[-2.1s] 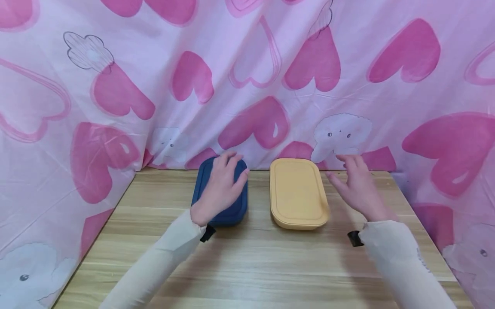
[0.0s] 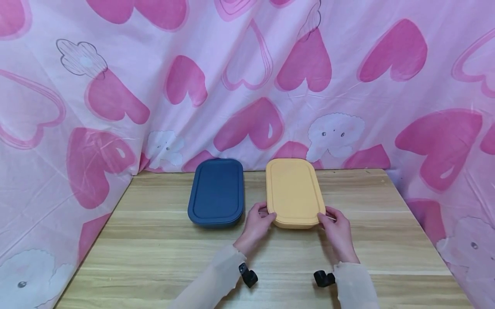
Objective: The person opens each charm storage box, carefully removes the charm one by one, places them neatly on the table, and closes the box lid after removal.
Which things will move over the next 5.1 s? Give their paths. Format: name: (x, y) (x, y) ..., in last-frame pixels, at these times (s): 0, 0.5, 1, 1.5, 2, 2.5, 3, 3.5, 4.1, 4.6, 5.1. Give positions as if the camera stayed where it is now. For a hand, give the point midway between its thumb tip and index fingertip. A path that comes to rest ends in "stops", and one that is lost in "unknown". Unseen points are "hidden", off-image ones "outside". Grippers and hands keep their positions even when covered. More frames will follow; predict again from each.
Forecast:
yellow box lid: (294, 191) (294, 191) (295, 190) (295, 188) (296, 185) (297, 179) (299, 177) (303, 177) (316, 177) (341, 174) (351, 180)
right hand: (325, 212) (325, 211) (325, 209) (326, 207) (328, 204) (326, 201) (322, 203) (328, 202) (341, 204) (369, 204) (380, 208)

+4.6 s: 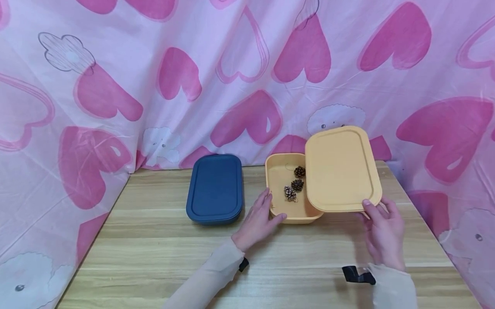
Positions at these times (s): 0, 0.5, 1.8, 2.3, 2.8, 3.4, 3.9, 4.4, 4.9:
yellow box lid: (342, 169) (352, 175) (358, 189) (358, 189) (357, 191) (357, 193) (356, 196) stops
right hand: (371, 199) (382, 203) (376, 215) (366, 220) (359, 224) (357, 227) (353, 231) stops

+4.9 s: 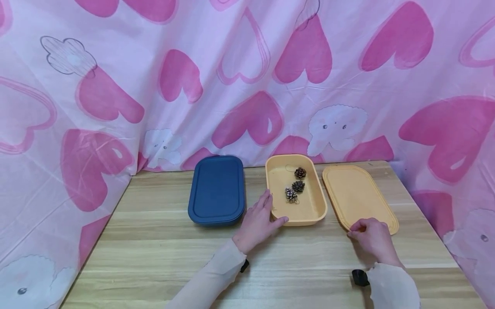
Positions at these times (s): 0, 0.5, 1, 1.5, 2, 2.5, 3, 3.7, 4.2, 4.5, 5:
left hand: (280, 207) (280, 206) (280, 206) (280, 207) (280, 207) (279, 206) (265, 209) (196, 211) (187, 209) (190, 209) (192, 210)
right hand: (354, 235) (353, 236) (353, 236) (354, 236) (355, 235) (353, 226) (335, 205) (261, 221) (247, 212) (244, 211) (241, 214)

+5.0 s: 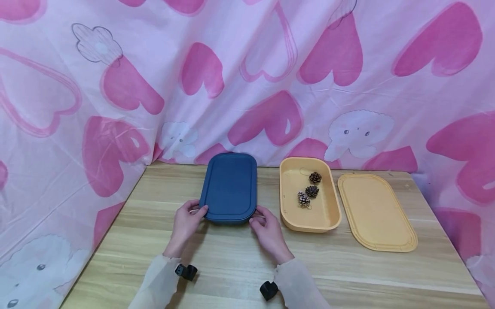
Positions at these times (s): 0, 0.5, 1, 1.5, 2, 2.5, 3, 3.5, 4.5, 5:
dark blue box lid: (230, 185) (230, 186) (229, 185) (229, 184) (228, 183) (226, 183) (215, 184) (196, 183) (166, 179) (164, 184)
left hand: (203, 205) (204, 205) (202, 204) (202, 202) (199, 199) (197, 202) (188, 205) (165, 208) (136, 207) (141, 210)

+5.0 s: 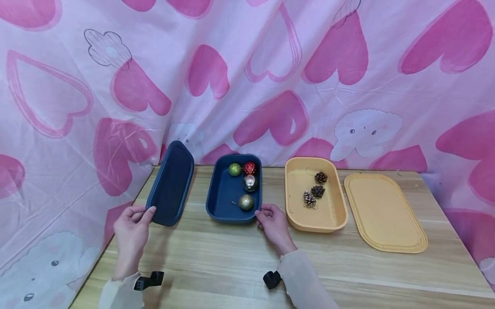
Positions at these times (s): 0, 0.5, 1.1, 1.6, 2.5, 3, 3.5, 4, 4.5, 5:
dark blue box lid: (171, 184) (176, 186) (183, 187) (185, 189) (184, 192) stops
left hand: (149, 208) (158, 209) (179, 214) (188, 218) (194, 222) (197, 223) (197, 223) (198, 223) (197, 216) (206, 205)

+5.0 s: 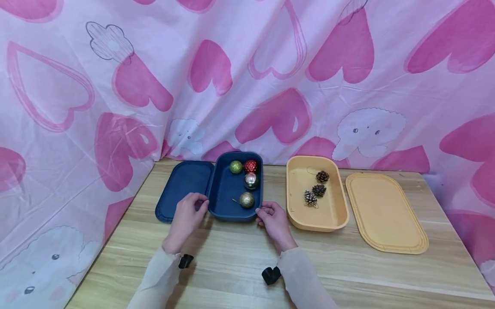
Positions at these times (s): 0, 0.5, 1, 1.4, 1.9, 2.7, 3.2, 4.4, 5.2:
gold glitter ball charm: (247, 200) (247, 200) (247, 200) (246, 199) (247, 199) (245, 199) (245, 200) (243, 197) (241, 191)
left hand: (207, 202) (231, 200) (246, 199) (247, 200) (247, 200) (248, 197) (250, 200) (246, 199) (243, 191)

